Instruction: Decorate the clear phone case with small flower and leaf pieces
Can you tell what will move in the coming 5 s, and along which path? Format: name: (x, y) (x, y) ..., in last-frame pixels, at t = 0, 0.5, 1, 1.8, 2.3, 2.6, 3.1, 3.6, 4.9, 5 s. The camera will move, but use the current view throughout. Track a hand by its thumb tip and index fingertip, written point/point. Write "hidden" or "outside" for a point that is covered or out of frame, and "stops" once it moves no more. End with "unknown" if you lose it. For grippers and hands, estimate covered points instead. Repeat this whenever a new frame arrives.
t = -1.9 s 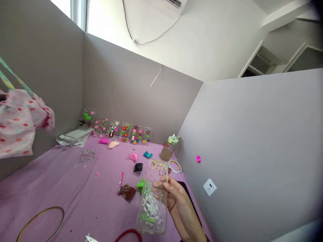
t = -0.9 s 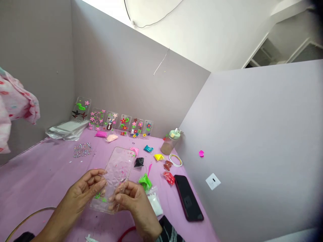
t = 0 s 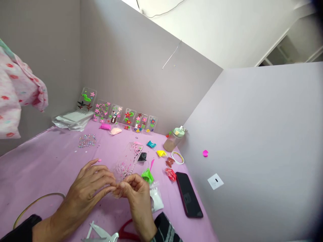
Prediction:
clear phone case: (126, 169) (126, 168) (126, 169) (129, 167) (127, 167) (124, 165) (119, 171) (110, 173) (124, 165) (125, 165)
right hand: (118, 180)/(122, 188) (119, 179)/(122, 188) (119, 179)/(122, 188) (117, 182)/(120, 189) (113, 187)/(117, 190) (109, 190)/(119, 185) (112, 194)/(120, 184) (114, 194)/(118, 185) (119, 184)/(124, 178) (119, 184)/(124, 179)

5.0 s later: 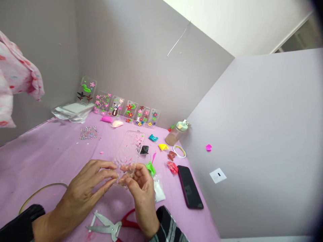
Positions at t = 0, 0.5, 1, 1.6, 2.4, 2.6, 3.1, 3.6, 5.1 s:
small green clay piece: hidden hidden (109, 172) (111, 173) (114, 174) (112, 169) (115, 172) hidden hidden
left hand: (113, 177)/(118, 179) (111, 174)/(110, 178) (113, 172)/(104, 176) (109, 173)/(115, 178) (108, 171)/(104, 174) (106, 166)/(101, 170) (109, 172)/(111, 173) (108, 171)/(114, 176) (111, 176)/(114, 181)
right hand: (122, 176)/(127, 171) (118, 179)/(121, 172) (118, 181)/(122, 173) (118, 179)/(122, 175) (121, 176)/(128, 174) (125, 174)/(131, 172) (123, 175)/(129, 173) (118, 178)/(122, 178) (116, 185)/(115, 183)

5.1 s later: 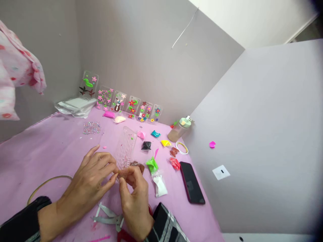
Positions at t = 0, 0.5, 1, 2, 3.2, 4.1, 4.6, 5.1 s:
clear phone case: (124, 152) (129, 150) (127, 151) (129, 155) (132, 151) (120, 157) (107, 170) (114, 183)
small green clay piece: hidden hidden hidden (110, 170) hidden (94, 155) (108, 157) (111, 156)
left hand: (114, 170)/(117, 175) (112, 166)/(113, 170) (114, 168)/(117, 173) (108, 166)/(105, 169) (96, 149)/(90, 152) (95, 145)/(93, 160) (108, 155)/(104, 157) (108, 158)/(108, 157)
right hand: (120, 179)/(118, 177) (120, 172)/(126, 171) (121, 178)/(119, 176) (122, 172)/(128, 170) (128, 169)/(134, 167) (120, 179)/(127, 171) (110, 187)/(116, 177) (119, 174)/(118, 170)

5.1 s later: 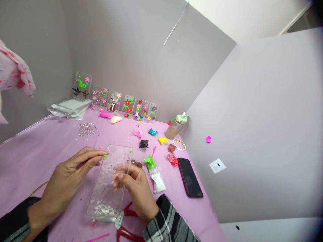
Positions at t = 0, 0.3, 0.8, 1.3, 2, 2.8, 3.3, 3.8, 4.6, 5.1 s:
clear phone case: (110, 182) (111, 183) (115, 181) (112, 182) (111, 185) (109, 185) (112, 183) (111, 183) (104, 194) (101, 198)
small green clay piece: (106, 156) (112, 165) (117, 164) (106, 163) hidden hidden (102, 158) hidden hidden hidden
left hand: (102, 158)/(104, 156) (108, 165)/(107, 165) (112, 168)/(116, 168) (107, 160)/(103, 163) (112, 164)/(102, 165) (108, 165)/(110, 167) (98, 155)/(103, 158) (101, 157)/(99, 159) (110, 163)/(113, 165) (110, 164)/(109, 169)
right hand: (115, 173)/(114, 169) (114, 172)/(115, 169) (116, 178)/(112, 180) (115, 173)/(115, 169) (110, 181)/(106, 176) (113, 175)/(113, 170) (117, 174)/(115, 167) (116, 177)/(114, 165) (107, 189)/(102, 184) (110, 175)/(112, 175)

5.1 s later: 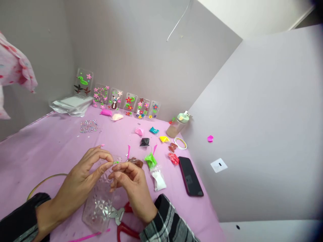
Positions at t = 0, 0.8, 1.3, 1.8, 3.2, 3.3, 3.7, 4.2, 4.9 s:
clear phone case: (102, 194) (100, 197) (96, 199) (99, 198) (98, 199) (99, 200) (96, 200) (98, 202) (95, 206)
left hand: (111, 161)/(110, 166) (112, 165)/(114, 166) (106, 159)/(106, 163) (110, 164)/(113, 165) (112, 162)/(113, 166) (113, 163)/(111, 165) (111, 161)/(112, 163) (112, 166)/(116, 171) (105, 160)/(99, 163)
right hand: (111, 172)/(113, 172) (108, 176)/(112, 173) (112, 172)/(114, 171) (110, 177)/(109, 175) (108, 177)/(111, 175) (107, 175)/(112, 174) (112, 172)/(114, 170) (111, 179)/(110, 183) (113, 175)/(114, 174)

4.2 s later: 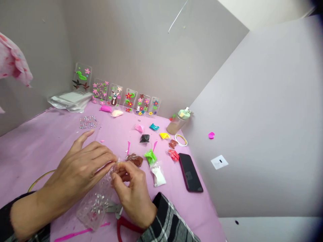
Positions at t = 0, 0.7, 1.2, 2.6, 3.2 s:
clear phone case: (97, 197) (94, 201) (97, 193) (108, 168) (114, 162)
small green clay piece: hidden hidden (97, 145) hidden (120, 171)
left hand: (111, 162)/(115, 167) (104, 156)/(98, 159) (96, 146)/(102, 145) (89, 137)/(83, 154) (120, 168)/(121, 157)
right hand: (110, 175)/(109, 179) (112, 170)/(113, 170) (116, 167)/(116, 166) (129, 155)/(132, 148) (109, 173)/(108, 168)

